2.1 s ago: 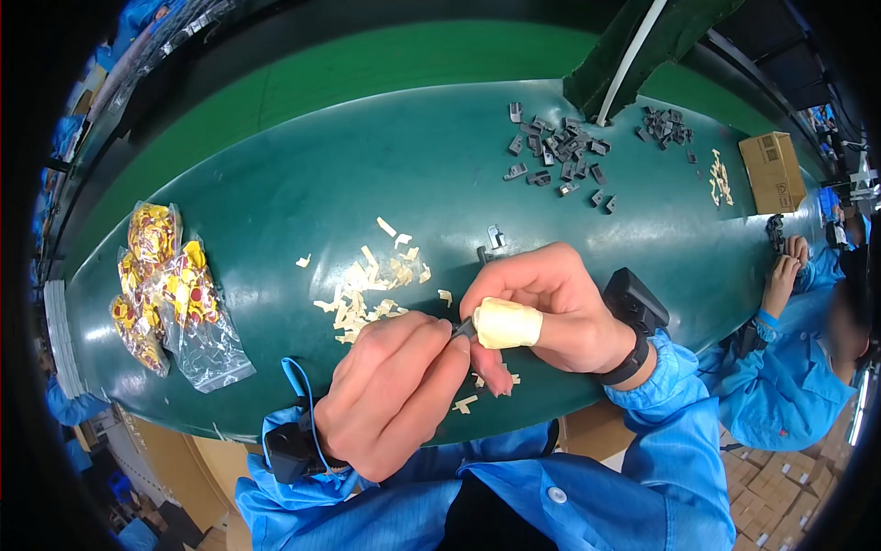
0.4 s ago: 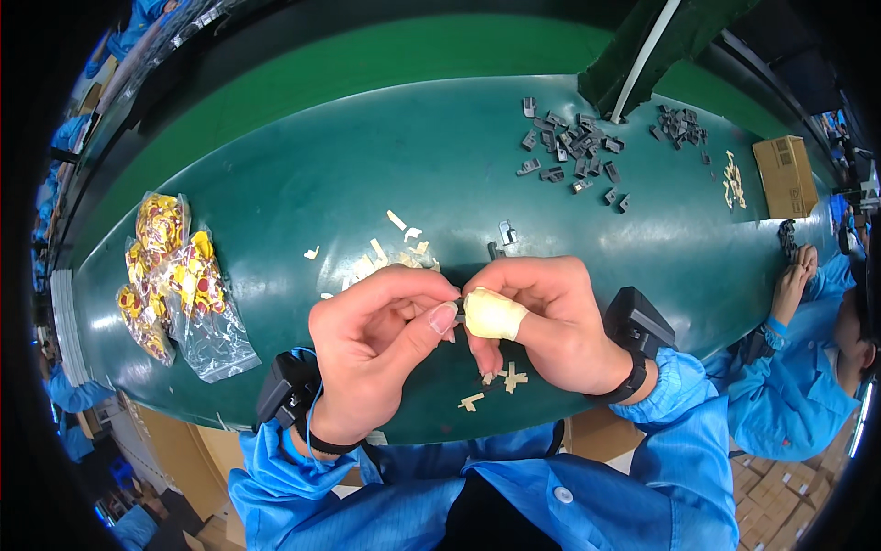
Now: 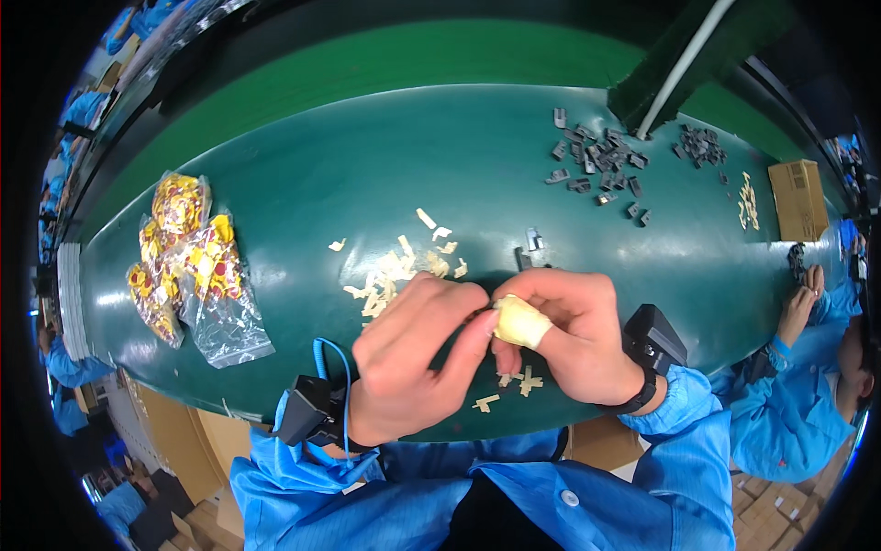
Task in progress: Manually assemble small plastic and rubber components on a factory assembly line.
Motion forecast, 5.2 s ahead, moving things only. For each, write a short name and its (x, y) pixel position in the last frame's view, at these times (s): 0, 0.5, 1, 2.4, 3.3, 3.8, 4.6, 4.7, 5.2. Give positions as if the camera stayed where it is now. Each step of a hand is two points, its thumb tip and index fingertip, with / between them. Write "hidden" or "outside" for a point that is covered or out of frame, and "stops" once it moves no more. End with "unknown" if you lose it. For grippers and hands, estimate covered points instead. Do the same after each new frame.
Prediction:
black flex strip with cream backing: hidden hidden (509, 374) (507, 376) (451, 344) (470, 336) (491, 328) stops
left hand: (483, 314)/(481, 297) (517, 405)/(525, 392) (428, 353)/(436, 342) (491, 379)/(498, 371) (445, 350)/(449, 313) (455, 348)/(471, 301) (479, 328)/(485, 317) stops
right hand: (505, 313)/(492, 317) (645, 174)/(626, 173) (680, 172)/(660, 164) (542, 256)/(545, 254) (471, 358)/(479, 366) (502, 355)/(490, 343) (508, 342)/(500, 328) stops

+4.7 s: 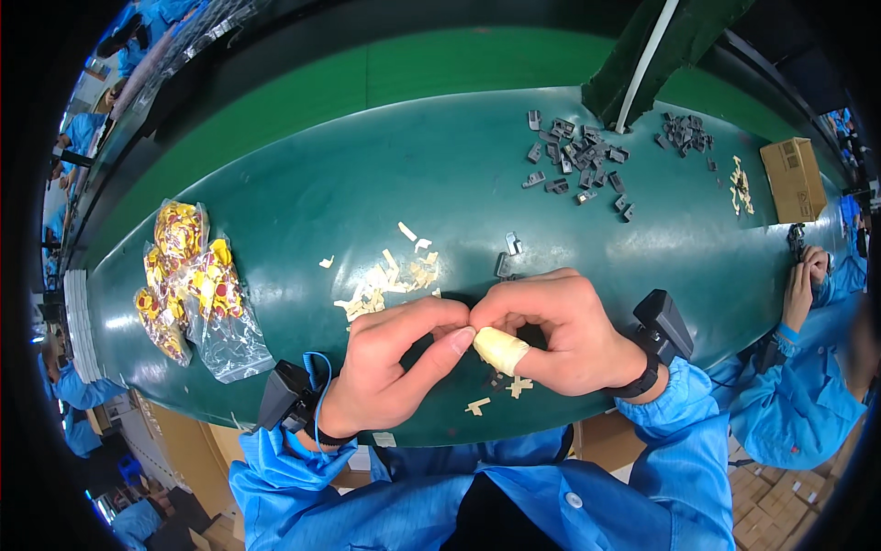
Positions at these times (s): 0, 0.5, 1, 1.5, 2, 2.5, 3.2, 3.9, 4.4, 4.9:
dark gray plastic housing: hidden hidden hidden hidden hidden hidden (523, 293) (499, 321) (491, 310) (495, 307)
black flex strip with cream backing: (474, 335) (472, 333) (473, 330) (508, 272) (475, 330) (476, 329) (536, 233) (516, 285) (514, 288) (524, 283)
left hand: (462, 336)/(468, 321) (459, 337)/(471, 322) (459, 332)/(470, 320) (391, 294)/(401, 283) (461, 348)/(464, 334) (443, 361)/(455, 329) (509, 320)/(514, 293) (488, 330)/(496, 296) (486, 324)/(503, 278) (475, 302)/(499, 286)
right hand: (484, 347)/(480, 335) (486, 347)/(479, 335) (490, 341)/(485, 330) (532, 294)/(517, 281) (495, 339)/(487, 327) (491, 327)/(486, 338) (557, 249)/(547, 236) (536, 289)/(524, 292) (536, 292)/(519, 295) (542, 292)/(531, 287)

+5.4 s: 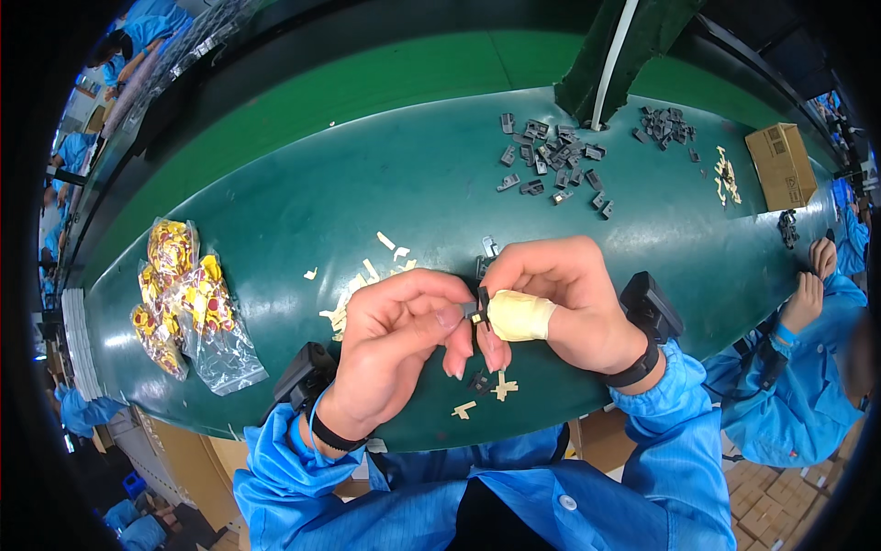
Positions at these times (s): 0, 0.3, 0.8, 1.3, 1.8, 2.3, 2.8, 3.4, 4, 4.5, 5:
dark gray plastic housing: (467, 311) (467, 324) (455, 305) (455, 305) (455, 307) (454, 307) (451, 315) (446, 311) (453, 302) stops
black flex strip with cream backing: (480, 309) (479, 327) (475, 306) (470, 305) (469, 305) (468, 304) (465, 308) (452, 309) (456, 291) stops
left hand: (450, 309)/(470, 295) (450, 313)/(467, 304) (454, 325)/(458, 285) (455, 328)/(455, 286) unknown
right hand: (500, 314)/(487, 312) (501, 326)/(486, 330) (496, 320)/(488, 311) (488, 319)/(488, 304) (483, 322)/(486, 304) (484, 320)/(485, 302) (481, 325)/(480, 311) (490, 327)/(485, 316) (483, 331)/(461, 293) (475, 325)/(460, 302) (481, 318)/(459, 289)

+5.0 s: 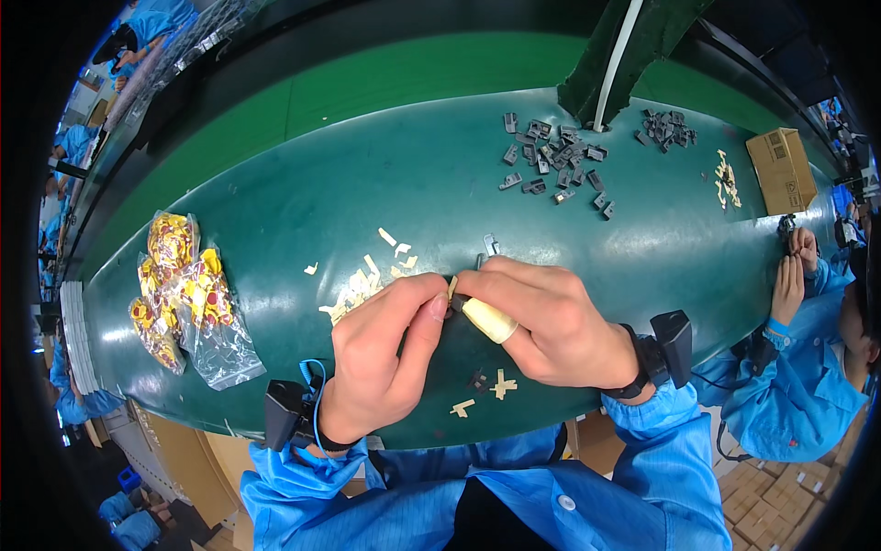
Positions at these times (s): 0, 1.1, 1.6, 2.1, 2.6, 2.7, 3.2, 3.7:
dark gray plastic housing: (457, 303) hidden (475, 283) (458, 328) (457, 318) (452, 319) (454, 335) (466, 352)
black flex strip with cream backing: (452, 288) (449, 297) (464, 269) (448, 320) hidden hidden hidden hidden
left hand: (436, 302)/(440, 291) (436, 301)/(453, 294) (371, 291)/(374, 285) (429, 342)/(439, 335) (440, 348)/(448, 338) (443, 359)/(452, 345) (457, 350)/(441, 333) (459, 365)/(450, 354)

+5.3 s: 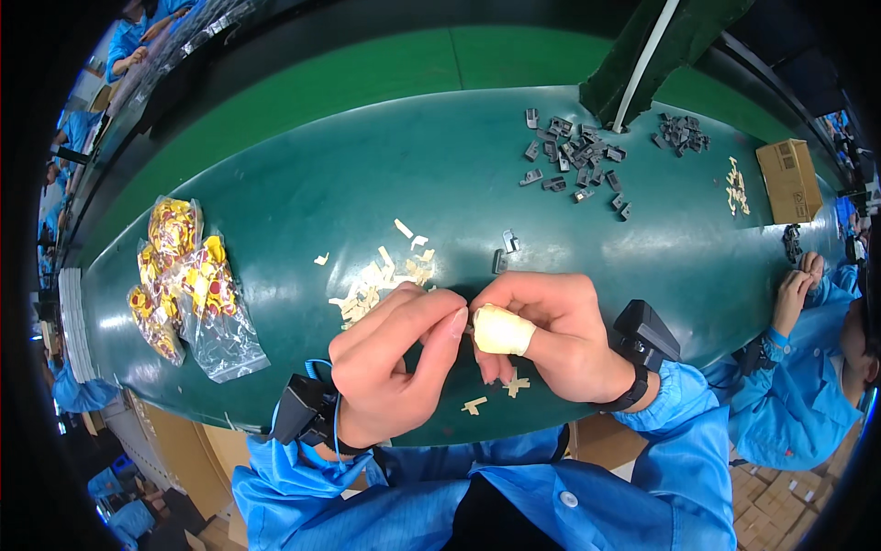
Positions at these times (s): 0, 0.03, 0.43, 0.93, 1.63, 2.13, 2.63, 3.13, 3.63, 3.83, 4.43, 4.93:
black flex strip with cream backing: (493, 378) (493, 378) (493, 378) (493, 378) (498, 380) (501, 382) (495, 373) (487, 368) (476, 361) (472, 351) (467, 371) (467, 342)
left hand: (457, 315)/(458, 299) (457, 313)/(457, 299) (458, 319)/(455, 298) (398, 294)/(424, 297) (476, 385)/(492, 367) (480, 380)/(478, 375) (475, 383)/(486, 365) (476, 376)/(477, 368) (464, 363)/(469, 356) (458, 366)/(464, 340) (453, 362)/(454, 329) (454, 336)/(445, 315)
right hand: (489, 326)/(474, 331) (489, 326)/(475, 330) (488, 323)/(469, 327) (614, 185)/(576, 178) (581, 209)/(550, 206) (564, 220)/(541, 220) (560, 227)/(537, 226) (525, 282)/(505, 281) (496, 360)/(490, 350) (498, 350)/(489, 341) (487, 377)/(480, 376) (489, 352)/(476, 343)

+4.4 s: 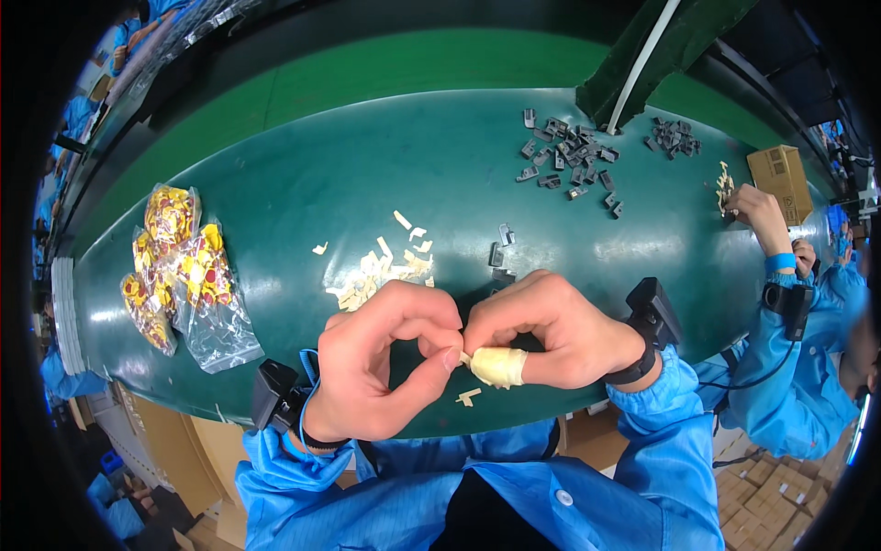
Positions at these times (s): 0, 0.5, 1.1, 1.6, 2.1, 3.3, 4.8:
black flex strip with cream backing: (465, 357) (466, 328) (472, 318) (470, 321) (480, 300) hidden (522, 282)
dark gray plastic housing: (502, 277) hidden hidden hidden hidden hidden (492, 328)
left hand: (450, 350)/(453, 315) (451, 324)/(444, 302) (462, 327)/(464, 309) (458, 327)/(464, 311) (421, 302)/(428, 299) (437, 357)/(443, 319) (488, 322)/(503, 312)
right hand: (484, 366)/(476, 365) (485, 341)/(472, 332) (489, 328)/(478, 320) (490, 330)/(478, 319) (503, 309)/(490, 300) (501, 305)/(484, 313) (534, 286)/(516, 282)

